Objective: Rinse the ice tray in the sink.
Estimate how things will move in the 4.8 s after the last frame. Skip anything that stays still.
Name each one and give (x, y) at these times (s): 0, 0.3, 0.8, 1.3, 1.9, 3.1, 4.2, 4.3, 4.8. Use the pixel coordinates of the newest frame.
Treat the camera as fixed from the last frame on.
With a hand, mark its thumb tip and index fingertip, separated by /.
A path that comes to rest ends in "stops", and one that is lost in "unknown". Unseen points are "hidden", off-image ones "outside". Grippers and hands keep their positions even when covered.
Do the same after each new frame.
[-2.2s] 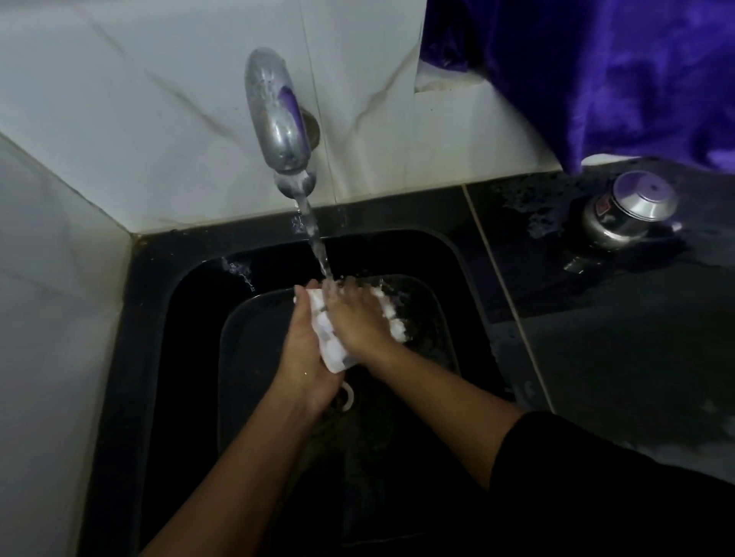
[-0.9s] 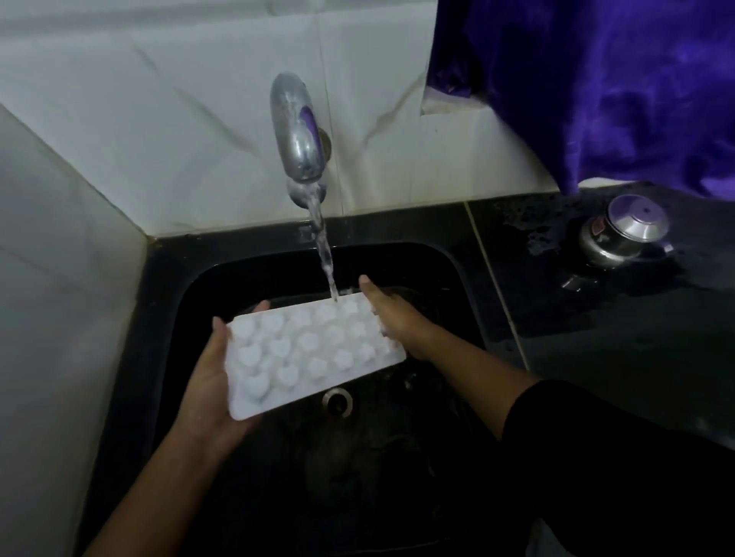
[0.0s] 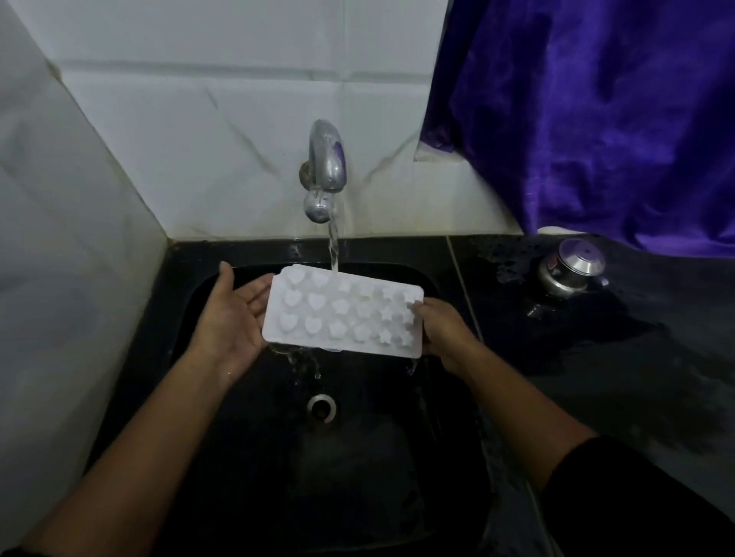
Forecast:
white ice tray: (343, 311) (279, 305) (347, 309) (305, 329) (329, 315) (308, 329) (314, 335) (320, 328) (309, 311)
left hand: (227, 263)/(280, 281) (137, 257)/(207, 269) (263, 294)/(306, 329) (186, 307)/(240, 338) (240, 310)/(284, 334) (232, 338)/(242, 324) (217, 328)/(247, 320) (207, 313)/(248, 304) (212, 305)/(221, 297)
right hand: (413, 306)/(403, 309) (358, 307)/(347, 310) (413, 286)/(406, 274) (367, 316)/(372, 323) (384, 299)/(383, 296) (327, 198)/(325, 215) (383, 275)/(375, 303) (392, 265)/(393, 298) (398, 293)/(406, 260)

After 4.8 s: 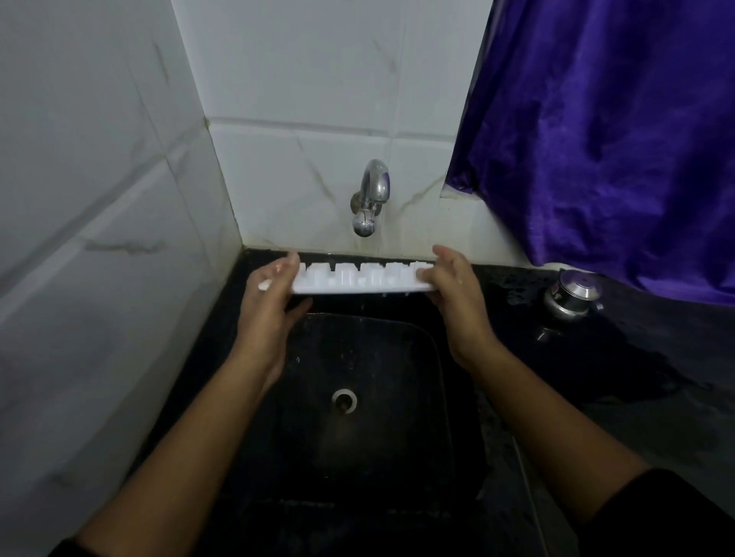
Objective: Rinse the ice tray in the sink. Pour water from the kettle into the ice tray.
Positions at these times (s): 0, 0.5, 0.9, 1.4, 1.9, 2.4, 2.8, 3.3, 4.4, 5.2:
white ice tray: (354, 278) (352, 313) (355, 355) (359, 329) (361, 374) (360, 379) (363, 395) (367, 404) (610, 397) (606, 406)
left hand: (297, 260)/(295, 265) (295, 313)/(290, 302) (307, 352)/(296, 342) (303, 325)/(290, 314) (307, 364)/(303, 354) (311, 373)/(309, 362) (314, 376)/(313, 370) (322, 399)/(319, 395) (617, 416)/(600, 398) (610, 436)/(547, 399)
right hand: (417, 270)/(424, 254) (404, 319)/(409, 315) (403, 342)/(409, 339) (408, 322)/(415, 322) (409, 352)/(414, 356) (413, 366)/(416, 369) (408, 374)/(412, 383) (415, 392)/(422, 398) (679, 394)/(665, 373) (630, 321)/(624, 322)

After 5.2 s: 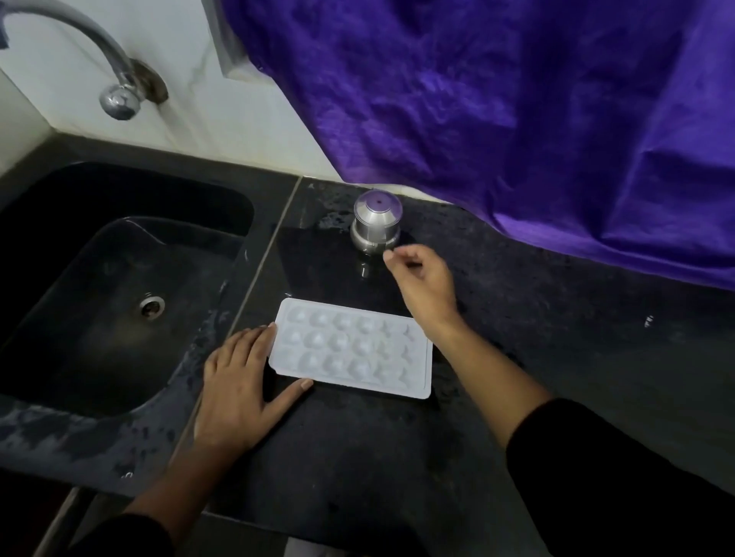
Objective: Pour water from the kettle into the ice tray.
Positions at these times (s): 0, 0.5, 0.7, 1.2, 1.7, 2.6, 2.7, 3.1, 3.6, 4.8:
small steel kettle: (376, 222) (377, 220) (391, 231) (486, 323) (474, 329) (474, 312) (465, 317) (451, 317) (465, 284) (431, 289)
right hand: (387, 255)/(391, 256) (382, 234)/(376, 242) (417, 244)/(418, 256) (523, 298)/(527, 324) (484, 292)/(515, 332) (496, 272)/(515, 313) (475, 278)/(508, 316) (454, 282)/(488, 315) (500, 253)/(503, 281) (445, 249)/(464, 289)

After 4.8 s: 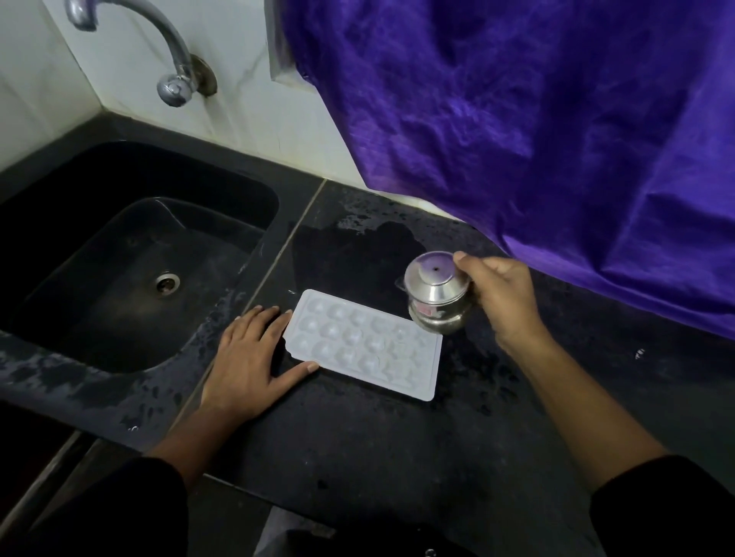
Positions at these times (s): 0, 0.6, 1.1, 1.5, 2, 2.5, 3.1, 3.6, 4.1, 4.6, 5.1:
small steel kettle: (439, 292) (402, 295) (418, 280) (384, 290) (403, 287) (370, 285) (366, 285) (379, 277) (380, 306) (363, 302) (349, 303)
right hand: (457, 254)/(469, 293) (398, 259)/(432, 288) (437, 245)/(447, 276) (377, 256)/(414, 281) (409, 249)/(429, 283) (370, 246)/(403, 276) (367, 247)/(398, 275) (410, 248)/(422, 277) (387, 287)/(428, 313) (349, 280)/(401, 299) (327, 282)/(379, 291)

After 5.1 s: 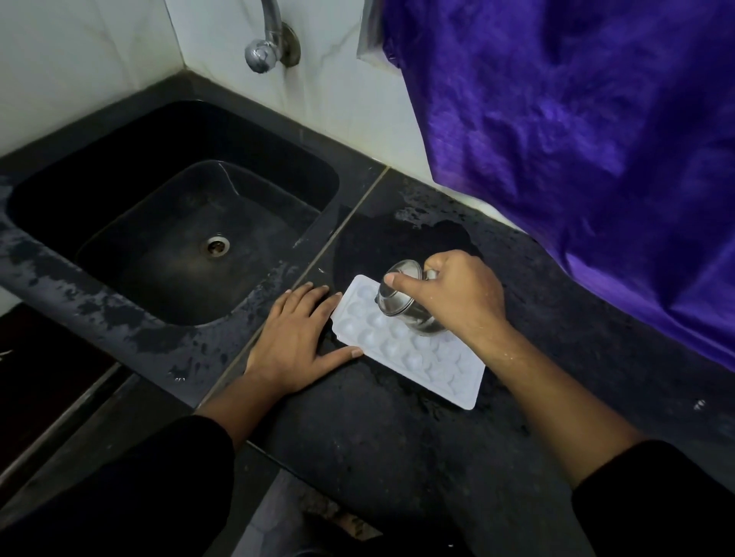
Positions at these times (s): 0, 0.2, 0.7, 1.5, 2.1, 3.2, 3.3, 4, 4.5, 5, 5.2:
small steel kettle: (410, 296) (414, 295) (439, 286) (438, 307) (466, 315) (499, 311) (501, 316) (484, 331) (532, 342) (505, 350) (503, 346)
right hand: (391, 271)/(444, 290) (397, 269)/(451, 288) (447, 259)/(477, 292) (419, 286)/(472, 301) (461, 291)/(515, 317) (514, 286)/(544, 325) (509, 290)/(551, 325) (467, 311)/(524, 335) (565, 312)/(572, 362) (494, 320)/(546, 357) (493, 316)/(542, 354)

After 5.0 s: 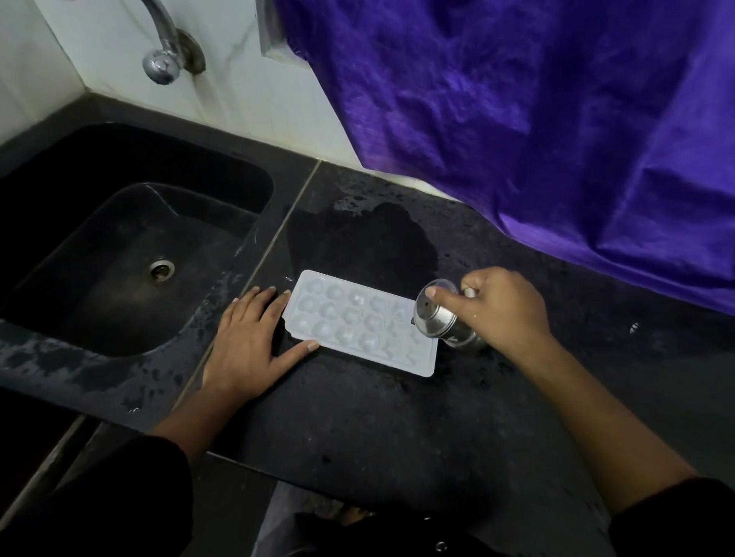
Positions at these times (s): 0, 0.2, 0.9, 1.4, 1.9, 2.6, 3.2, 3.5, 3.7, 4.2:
small steel kettle: (446, 312) (443, 310) (488, 316) (471, 323) (499, 331) (469, 343) (471, 334) (437, 334) (435, 332) (462, 330)
right hand: (431, 287)/(482, 311) (429, 283)/(478, 309) (492, 286)/(540, 322) (458, 300)/(509, 328) (514, 302)/(547, 347) (456, 321)/(512, 348) (467, 307)/(521, 337) (419, 311)/(475, 333) (415, 309)/(469, 332) (468, 298)/(507, 331)

